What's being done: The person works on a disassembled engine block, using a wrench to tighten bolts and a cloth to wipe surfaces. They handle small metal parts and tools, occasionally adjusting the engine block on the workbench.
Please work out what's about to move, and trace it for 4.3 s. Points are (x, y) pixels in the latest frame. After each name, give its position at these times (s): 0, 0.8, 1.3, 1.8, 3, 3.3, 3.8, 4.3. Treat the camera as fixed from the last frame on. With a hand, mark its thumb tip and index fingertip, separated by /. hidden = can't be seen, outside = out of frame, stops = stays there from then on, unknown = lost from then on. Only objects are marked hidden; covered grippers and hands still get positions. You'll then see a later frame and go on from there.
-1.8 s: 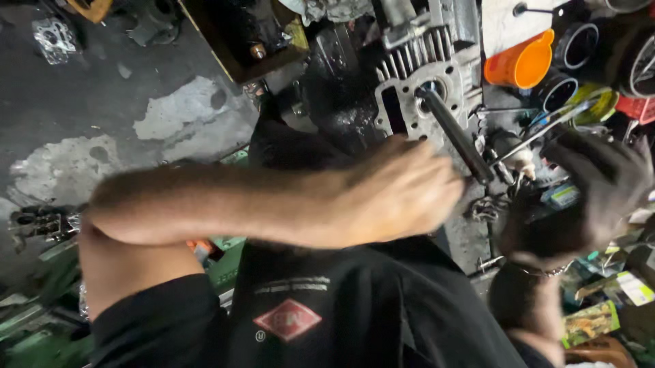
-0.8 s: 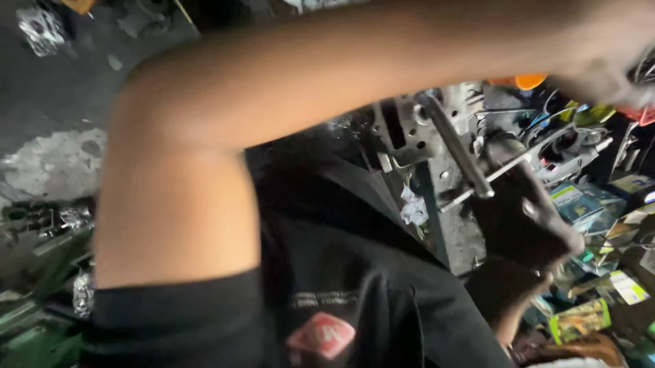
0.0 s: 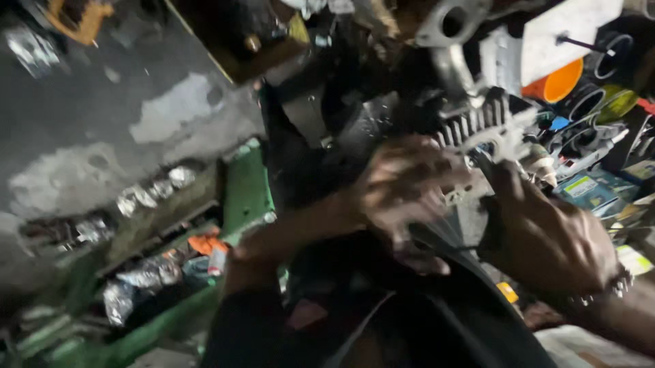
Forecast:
metal T-handle wrench: (489, 172) (537, 167) (517, 193) (517, 187) (513, 184) (502, 164) (499, 175) (496, 184)
small blue cutter head: (487, 119) (503, 119) (495, 129) (488, 138) hidden (481, 125) hidden hidden
left hand: (452, 271)/(462, 187) (481, 223)/(441, 220) (495, 300)/(526, 250) (652, 204)/(600, 132) (634, 154)/(610, 119) (461, 228)/(424, 240) (526, 311)/(577, 247) (613, 175)/(545, 148)
right hand: (489, 217)/(499, 172) (581, 215)/(628, 164) (506, 227)/(514, 190) (599, 219)/(576, 191) (603, 217)/(552, 183) (550, 202)/(584, 159) (506, 236)/(502, 211) (579, 217)/(591, 180)

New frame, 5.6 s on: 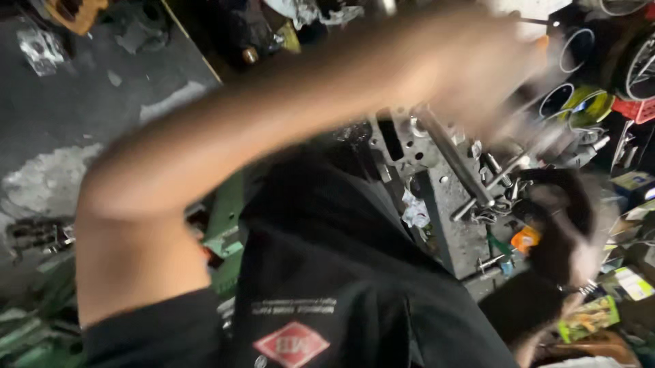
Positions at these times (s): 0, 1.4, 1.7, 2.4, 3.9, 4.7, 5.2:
metal T-handle wrench: (456, 158) (497, 126) (636, 197) (588, 136) (583, 247) (483, 278) (495, 240)
small blue cutter head: hidden (455, 81) hidden hidden (605, 224) (481, 251) (491, 215)
left hand: (529, 158)/(488, 113) (625, 99)/(619, 66) unknown
right hand: (551, 186)/(565, 159) (574, 251)/(532, 239) (632, 253)/(581, 234) (566, 159)/(576, 143) (565, 253)/(572, 238) (473, 291)/(484, 268) (491, 253)/(500, 230)

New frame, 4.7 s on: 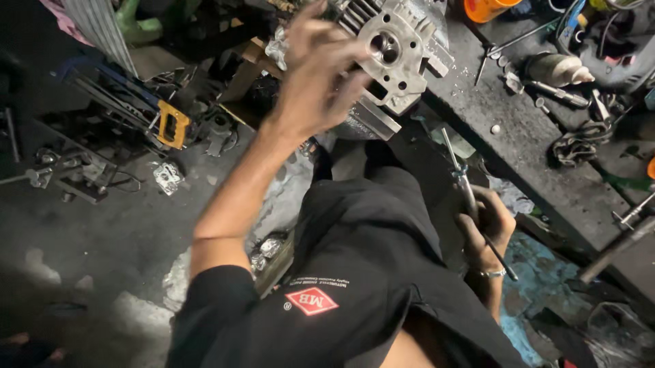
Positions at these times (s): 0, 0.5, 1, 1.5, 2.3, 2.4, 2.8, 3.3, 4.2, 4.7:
metal T-handle wrench: (470, 200) (477, 159) (440, 140) (441, 150) (437, 166) (434, 165) (428, 161) (415, 170) (412, 161) (410, 153)
small blue cutter head: (460, 172) (461, 134) (461, 120) (463, 135) hidden hidden hidden hidden hidden hidden
dark striped cloth: (579, 145) (579, 145) (579, 145) (579, 145) (432, 171) (435, 165) (431, 163) (413, 175) (414, 197) (406, 165)
left hand: (369, 85)/(374, 48) (418, 183)/(418, 158) (445, 145)/(444, 133) (450, 151)/(449, 138) (436, 171)/(442, 157) (432, 171)/(438, 159) (428, 168)/(434, 155) (417, 170)/(425, 160) (420, 143)/(437, 134) (412, 141)/(412, 121)
right hand: (462, 216)/(469, 189) (474, 173)/(481, 149) (497, 172)/(494, 147) (524, 139)/(567, 102) (457, 164)/(445, 145) (461, 151)/(449, 141) (458, 165)/(448, 147) (418, 184)/(417, 170) (417, 186)/(411, 188) (411, 172)/(414, 166)

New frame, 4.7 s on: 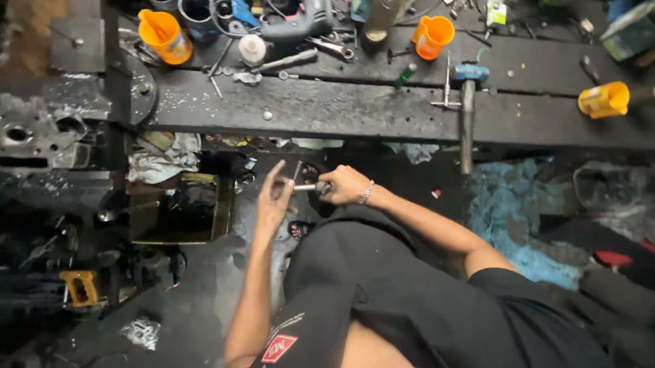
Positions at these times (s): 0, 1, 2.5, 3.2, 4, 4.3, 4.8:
metal T-handle wrench: (307, 187) (307, 203) (329, 193) (301, 187) (307, 186) (309, 190) (313, 183)
dark striped cloth: (324, 189) (322, 204) (337, 178) (399, 89) stops
left hand: (294, 182)/(287, 164) (296, 185)/(291, 170) (324, 196)/(318, 195) (288, 164)/(274, 184) (291, 165)/(279, 184) (293, 169)/(281, 187) (297, 162)/(287, 177)
right hand: (324, 198)/(324, 191) (322, 216)/(318, 209) (361, 187)/(347, 179) (326, 183)/(326, 187) (335, 191)/(327, 188) (328, 197)/(330, 195) (341, 194)/(337, 181)

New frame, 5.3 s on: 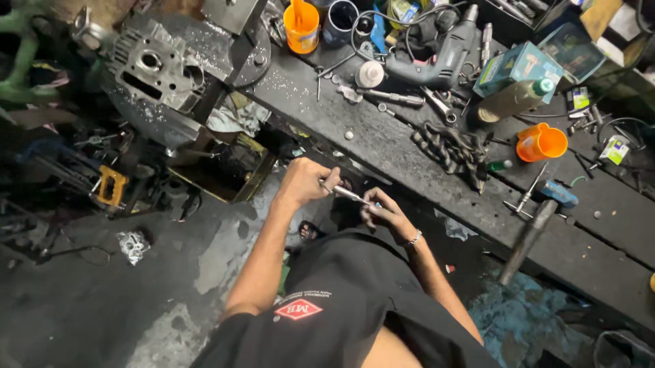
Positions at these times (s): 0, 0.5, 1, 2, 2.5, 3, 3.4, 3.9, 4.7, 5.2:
metal T-handle wrench: (347, 193) (298, 203) (301, 188) (402, 164) (424, 142) stops
small blue cutter head: (375, 206) (404, 165) (408, 150) (343, 173) stops
left hand: (338, 171)/(331, 177) (292, 197)/(298, 212) (292, 184)/(303, 199) (399, 152)/(381, 163) (423, 135)/(421, 125) (334, 195)/(338, 186) (267, 198)/(271, 195) (245, 184)/(246, 186) (233, 166)/(234, 171) (226, 161)/(229, 167)
right hand: (374, 200)/(366, 207) (397, 164)/(397, 164) (417, 150)/(414, 142) (455, 139)/(457, 133) (462, 138)/(463, 132) (410, 130)/(408, 127) (335, 127)/(331, 124) (187, 151)/(172, 114) (207, 136)/(188, 116) (241, 81)/(237, 54)

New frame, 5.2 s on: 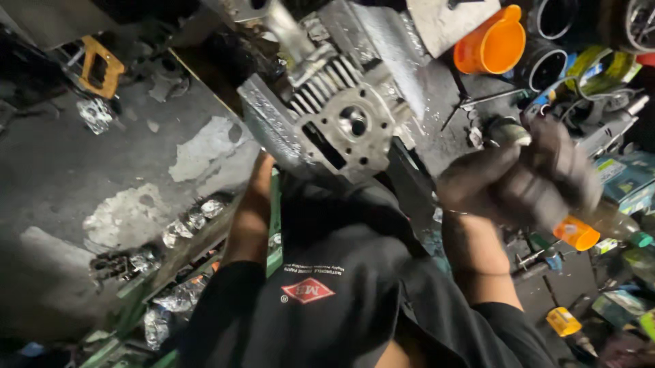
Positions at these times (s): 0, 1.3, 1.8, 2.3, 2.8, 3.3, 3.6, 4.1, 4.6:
dark striped cloth: hidden (446, 211) (490, 284) (521, 273) (533, 233) (542, 215) (546, 202) (500, 192) (507, 200)
small engine valve: hidden (523, 194) (517, 204) (512, 213) (604, 278) (602, 265) (604, 257) (587, 265) (520, 233)
left hand: (290, 122)/(286, 127) (434, 213)/(433, 206) (491, 202)/(499, 199) (492, 207)/(498, 203) (548, 266)/(566, 262) (548, 252)/(574, 258) (547, 246)/(565, 254) (509, 262)/(535, 267) (462, 218)/(484, 221)
right hand: (485, 119)/(525, 99) (453, 231)/(466, 228) (526, 292)/(524, 287) (533, 288)/(534, 289) (539, 257)/(529, 240) (525, 224)/(512, 225) (530, 221)/(520, 220) (493, 199)/(498, 196) (534, 182)/(580, 209)

